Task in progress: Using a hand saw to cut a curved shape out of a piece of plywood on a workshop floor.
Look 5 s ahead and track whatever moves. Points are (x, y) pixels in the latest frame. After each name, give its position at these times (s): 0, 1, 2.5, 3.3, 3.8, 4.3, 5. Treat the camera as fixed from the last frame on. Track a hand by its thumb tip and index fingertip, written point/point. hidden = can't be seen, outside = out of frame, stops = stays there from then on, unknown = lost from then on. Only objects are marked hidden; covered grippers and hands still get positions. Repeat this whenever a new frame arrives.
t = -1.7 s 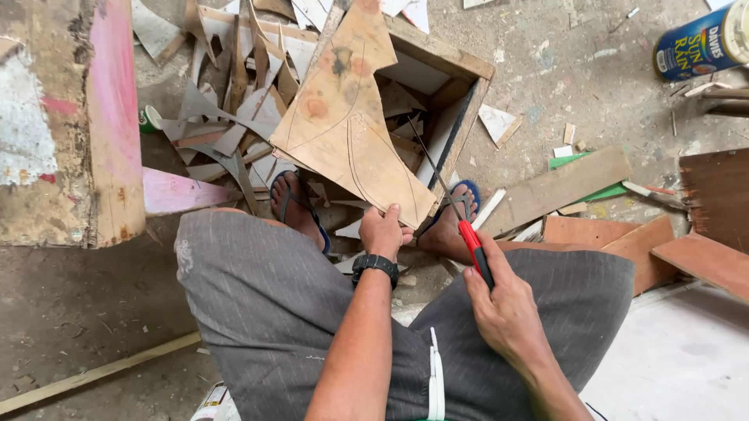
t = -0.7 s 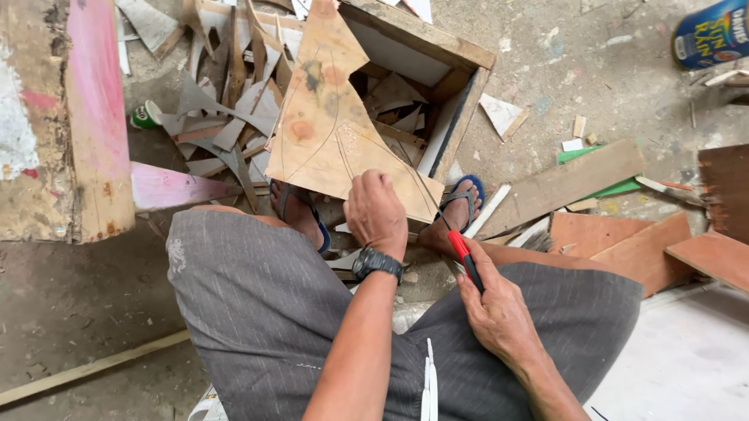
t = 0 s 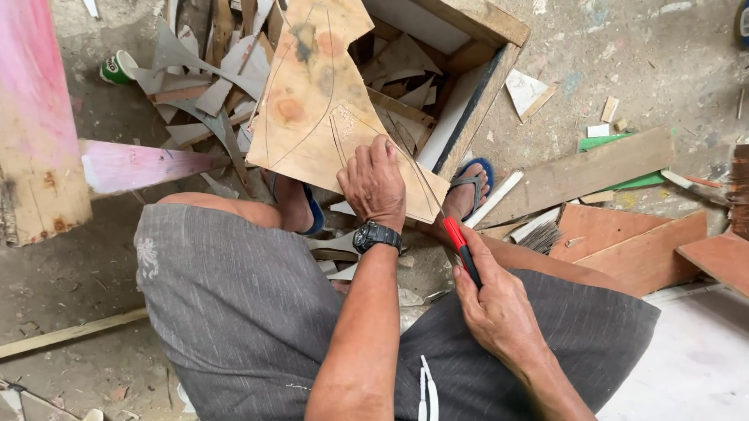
hand saw with red and black handle: (448, 222) (442, 232) (424, 199) (425, 200) (458, 250) (431, 209) (421, 192)
left hand: (393, 149)/(385, 142) (384, 131)/(379, 106) (381, 131)/(374, 105) (381, 132)/(374, 104) (381, 132)/(374, 102) (374, 144)/(375, 106) (377, 132)/(375, 103)
right hand: (457, 271)/(462, 223) (453, 282)/(458, 232) (434, 241)/(431, 198) (437, 241)/(433, 199) (472, 304)/(473, 253) (442, 252)/(440, 209) (432, 233)/(431, 190)

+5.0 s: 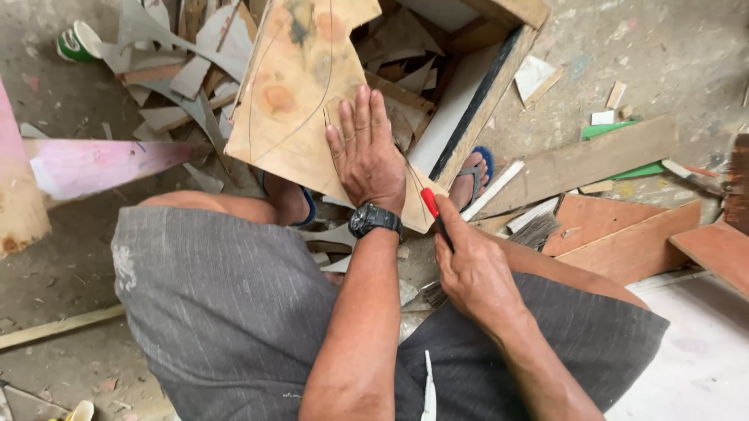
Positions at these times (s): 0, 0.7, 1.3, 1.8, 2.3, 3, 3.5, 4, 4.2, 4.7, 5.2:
hand saw with red and black handle: (427, 194) (445, 227) (432, 208) (427, 200) (427, 195) (455, 252) (431, 197) (465, 265) (452, 239) (434, 209) (438, 205)
right hand: (438, 240)/(437, 192) (457, 279)/(462, 230) (443, 253)/(442, 206) (438, 247)/(436, 202) (437, 238)/(440, 196) (469, 307)/(472, 257) (440, 244)/(438, 196) (479, 324)/(476, 267) (464, 289)/(462, 241) (445, 257)/(445, 209) (451, 252)/(453, 204)

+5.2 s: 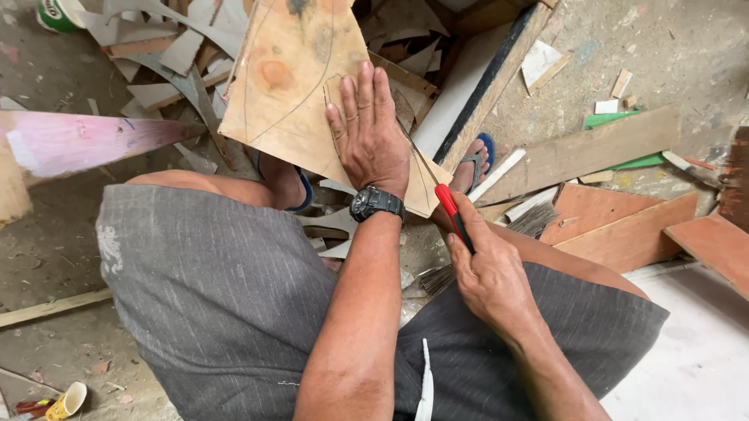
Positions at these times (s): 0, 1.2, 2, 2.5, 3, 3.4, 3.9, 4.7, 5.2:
hand saw with red and black handle: (441, 191) (431, 182) (432, 187) (453, 224) (462, 235) (431, 174) (470, 251) (435, 183) (440, 175)
left hand: (373, 113)/(378, 70) (372, 112)/(377, 69) (371, 122)/(377, 69) (373, 116)/(380, 66) (368, 118)/(376, 64) (386, 99)/(376, 67) (375, 111)/(374, 65) stops
right hand: (453, 239)/(457, 190) (441, 228)/(446, 181) (440, 234)/(441, 185) (464, 277)/(466, 224) (474, 292)/(476, 237) (440, 219)/(435, 172) (482, 307)/(482, 253) (444, 230)/(445, 180) (451, 222)/(452, 176)

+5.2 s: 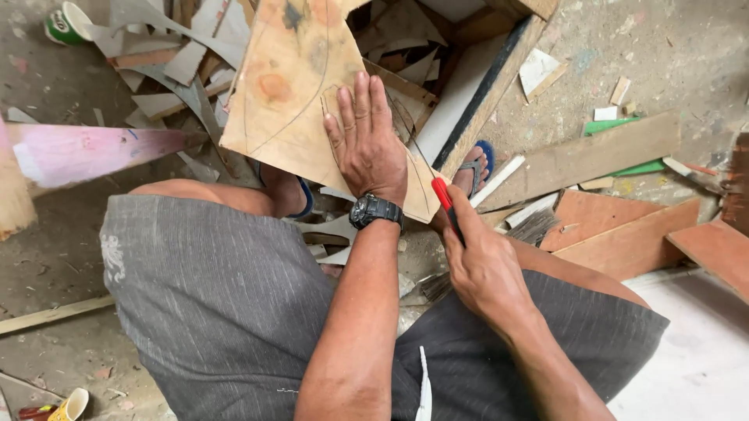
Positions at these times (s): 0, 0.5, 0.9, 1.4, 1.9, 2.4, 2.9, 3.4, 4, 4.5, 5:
plywood piece with drawn curves: (310, 88) (310, 89) (307, 88) (307, 89) (310, 90) (300, 98) (292, 100) stops
hand saw with red and black handle: (438, 185) (459, 238) (476, 266) (437, 206) (433, 198) (425, 186) (420, 183) (467, 251) (453, 231) (430, 199) (463, 244)
left hand: (369, 124)/(373, 78) (370, 123)/(373, 78) (370, 122)/(371, 76) (372, 125)/(372, 80) (370, 125)/(374, 79) (365, 113)/(353, 78) (386, 121)/(375, 88) (375, 126)/(374, 86) (382, 118)/(373, 85) (382, 122)/(371, 87) (367, 141)/(374, 85)
right hand: (449, 232)/(449, 186) (472, 292)/(476, 242) (490, 326)/(493, 273) (446, 254)/(448, 205) (445, 244)/(438, 195) (433, 228)/(428, 180) (431, 229)/(428, 179) (484, 310)/(485, 257) (469, 287)/(466, 233) (444, 247)/(439, 198) (477, 298)/(474, 244)

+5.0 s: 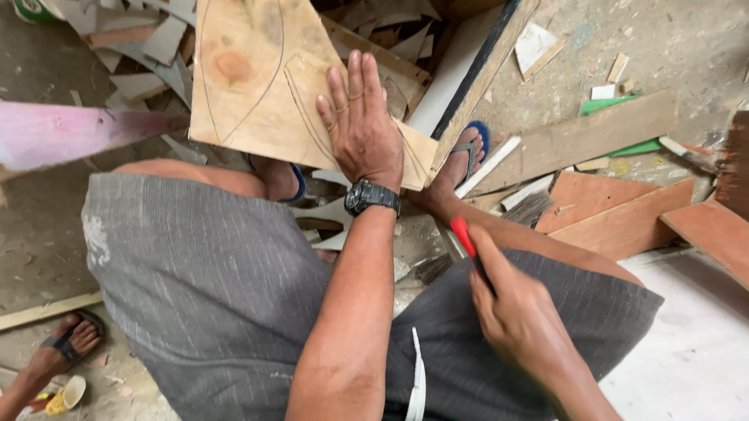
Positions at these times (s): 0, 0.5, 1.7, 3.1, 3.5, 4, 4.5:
hand saw with red and black handle: (459, 225) (433, 185) (424, 171) (468, 252) (428, 182) (427, 175) (421, 166)
left hand: (358, 119)/(365, 59) (361, 113)/(362, 60) (374, 103)/(386, 69) (370, 106)/(384, 67) (369, 107)/(385, 69) (368, 103)/(384, 68) (370, 112)/(385, 69)
right hand: (473, 278)/(470, 224) (446, 234)/(446, 183) (435, 218)/(434, 170) (482, 314)/(485, 256) (439, 230)/(440, 180) (440, 224)/(441, 177) (428, 204)/(429, 164)

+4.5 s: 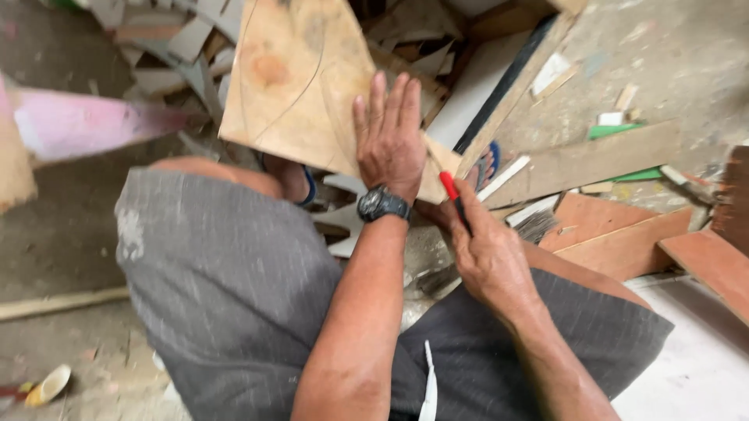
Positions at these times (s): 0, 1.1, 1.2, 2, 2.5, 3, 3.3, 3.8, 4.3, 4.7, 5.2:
hand saw with red and black handle: (446, 179) (448, 189) (452, 189) (483, 250) (481, 235) (452, 189) (476, 235) (448, 183) (473, 229) (470, 220) (449, 186)
left hand: (395, 121)/(415, 81) (396, 118)/(413, 80) (400, 117)/(414, 81) (396, 112)/(413, 79) (392, 117)/(412, 78) (396, 114)/(413, 78) (394, 114)/(410, 79) (401, 105)/(410, 78) (391, 117)/(410, 78) (396, 114)/(411, 79) (401, 111)/(409, 81)
right hand: (451, 217)/(454, 177) (460, 240)/(461, 191) (461, 237)/(464, 192) (495, 305)/(495, 254) (496, 294)/(495, 238) (460, 234)/(458, 187) (487, 291)/(486, 238) (458, 230)/(457, 182) (486, 280)/(477, 231) (481, 273)/(480, 220) (461, 231)/(460, 185)

